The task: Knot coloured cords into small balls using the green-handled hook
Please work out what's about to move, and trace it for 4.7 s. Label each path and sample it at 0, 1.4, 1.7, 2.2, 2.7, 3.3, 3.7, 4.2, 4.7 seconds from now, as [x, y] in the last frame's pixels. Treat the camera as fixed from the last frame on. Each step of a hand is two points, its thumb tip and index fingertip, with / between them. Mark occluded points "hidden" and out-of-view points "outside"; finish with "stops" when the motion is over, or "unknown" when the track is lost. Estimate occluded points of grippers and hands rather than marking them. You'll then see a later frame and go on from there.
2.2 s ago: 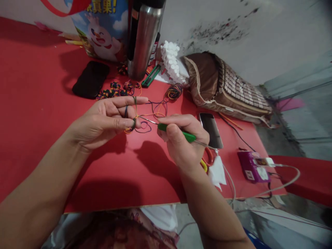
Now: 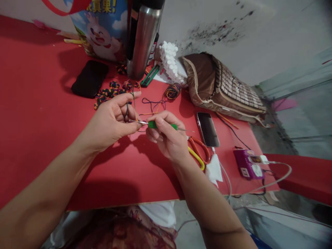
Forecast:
green-handled crochet hook: [161, 125] [160, 125] [162, 123] [164, 134] [170, 132] [174, 133] [173, 130] [167, 124] [170, 124]
coloured cords with partly knotted ball: [139, 124] [140, 121] [142, 119] [148, 121] [138, 121] [129, 117] [137, 123] [143, 124] [143, 125]
left hand: [146, 127]/[145, 95] [146, 121]/[143, 95] [149, 121]/[145, 92] [155, 121]/[148, 100] [145, 121]/[148, 98] [132, 116]/[145, 98] [138, 125]/[147, 104] [153, 126]/[152, 96] [151, 129]/[150, 101]
right hand: [156, 115]/[150, 122] [157, 113]/[150, 120] [162, 110]/[153, 116] [150, 129]/[150, 117] [164, 122]/[155, 119] [163, 124]/[156, 120] [166, 122]/[158, 120] [166, 111]/[157, 119] [170, 111]/[159, 120]

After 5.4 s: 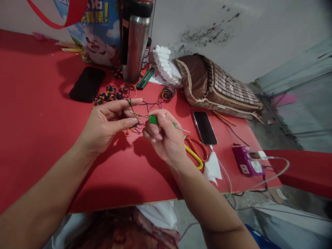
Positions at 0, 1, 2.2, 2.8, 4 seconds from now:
green-handled crochet hook: [161, 122] [158, 133] [163, 131] [165, 132] [162, 124]
coloured cords with partly knotted ball: [135, 120] [140, 121] [130, 120] [119, 119] [133, 122]
left hand: [146, 121]/[141, 100] [152, 122]/[144, 101] [138, 117]/[140, 101] [124, 114]/[136, 105] [141, 121]/[140, 100]
right hand: [158, 109]/[150, 116] [148, 125]/[142, 119] [153, 124]/[146, 119] [156, 126]/[150, 120] [161, 112]/[152, 115]

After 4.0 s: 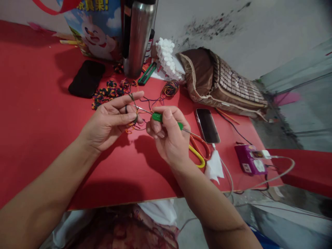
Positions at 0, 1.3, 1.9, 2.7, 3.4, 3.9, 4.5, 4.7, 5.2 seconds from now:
green-handled crochet hook: [166, 121] [160, 133] [168, 129] [163, 124] [169, 123] [167, 126] [176, 118] [174, 116] [169, 117]
coloured cords with partly knotted ball: [135, 118] [142, 120] [123, 116] [141, 123] [149, 124] [143, 121] [156, 126] [155, 124] [149, 124]
left hand: [143, 118]/[142, 95] [151, 119]/[147, 98] [123, 111]/[139, 94] [147, 122]/[147, 104] [155, 130]/[156, 112] [160, 135]/[154, 115] [143, 109]/[144, 99] [150, 114]/[149, 98] [140, 109]/[143, 98]
right hand: [165, 108]/[156, 111] [148, 129]/[145, 117] [159, 121]/[151, 116] [158, 113]/[150, 115] [154, 115]/[157, 117] [145, 122]/[141, 117] [163, 112]/[163, 110] [160, 111]/[160, 108] [156, 109]/[155, 108]

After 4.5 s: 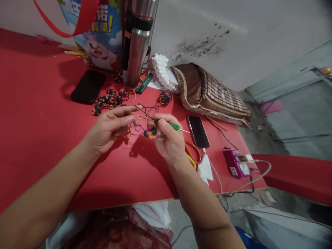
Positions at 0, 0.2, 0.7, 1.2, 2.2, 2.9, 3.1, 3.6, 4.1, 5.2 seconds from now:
green-handled crochet hook: [168, 125] [166, 124] [162, 124] [159, 125] [159, 128] [159, 128] [158, 130] [153, 129] stops
coloured cords with partly knotted ball: [150, 132] [149, 130] [144, 129] [141, 124] [139, 126] stops
left hand: [139, 117]/[141, 108] [145, 121]/[145, 107] [137, 117]/[140, 106] [146, 128]/[137, 108] [143, 129]/[137, 107] [143, 125]/[137, 109] [143, 127]/[138, 108] stops
right hand: [157, 120]/[157, 118] [154, 119]/[154, 116] [150, 117]/[150, 116] [147, 117]/[147, 115] [141, 122]/[145, 122] [142, 121]/[146, 121] [140, 123]/[144, 122] [139, 123]/[141, 120] [136, 127]/[139, 121] [140, 126]/[139, 123]

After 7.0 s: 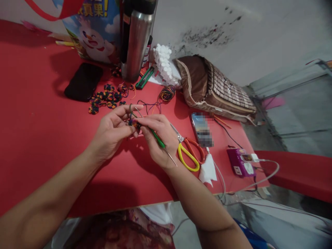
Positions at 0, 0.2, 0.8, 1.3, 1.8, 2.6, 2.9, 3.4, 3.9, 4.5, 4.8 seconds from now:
green-handled crochet hook: [156, 137] [159, 133] [164, 137] [171, 128] [161, 131] [157, 132] [159, 131] [158, 130] [163, 132] stops
coloured cords with partly knotted ball: [136, 125] [139, 126] [140, 132] [148, 123] [142, 125] [137, 121] [137, 123] [140, 126] [143, 128] stops
left hand: [145, 131]/[142, 109] [145, 131]/[144, 108] [138, 121]/[136, 104] [140, 112]/[132, 127] [148, 126]/[140, 108] [140, 123]/[135, 108] [142, 125]/[138, 106] [145, 128]/[142, 112] [145, 125]/[144, 113] [139, 114]/[138, 110] [133, 105]/[134, 105]
right hand: [143, 129]/[136, 121] [143, 125]/[140, 121] [146, 126]/[146, 127] [151, 116]/[154, 116] [144, 121]/[146, 120] [146, 125]/[144, 120] [148, 123]/[145, 118] [147, 125]/[143, 118] [147, 122]/[143, 120] stops

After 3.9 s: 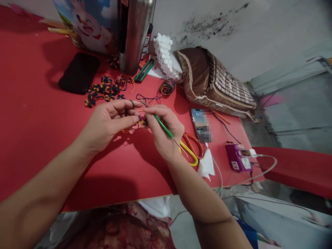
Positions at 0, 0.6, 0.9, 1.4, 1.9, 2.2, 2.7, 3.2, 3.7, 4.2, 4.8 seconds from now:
left hand: [144, 119]/[143, 106] [138, 108]/[137, 103] [131, 97]/[132, 97] [122, 95]/[125, 91] [125, 95]/[125, 101] [122, 99]/[122, 102] [122, 103]/[125, 101] [140, 108]/[138, 113] [125, 97]/[125, 100] [128, 99]/[136, 99] [126, 93]/[128, 100]
right hand: [146, 115]/[142, 113] [149, 116]/[143, 113] [148, 115]/[142, 113] [150, 114]/[143, 112] [150, 114]/[145, 111] [147, 113]/[144, 111] [144, 114]/[143, 111] [147, 116]/[143, 110] [144, 116]/[139, 112] [143, 120]/[136, 118] [146, 117]/[140, 115]

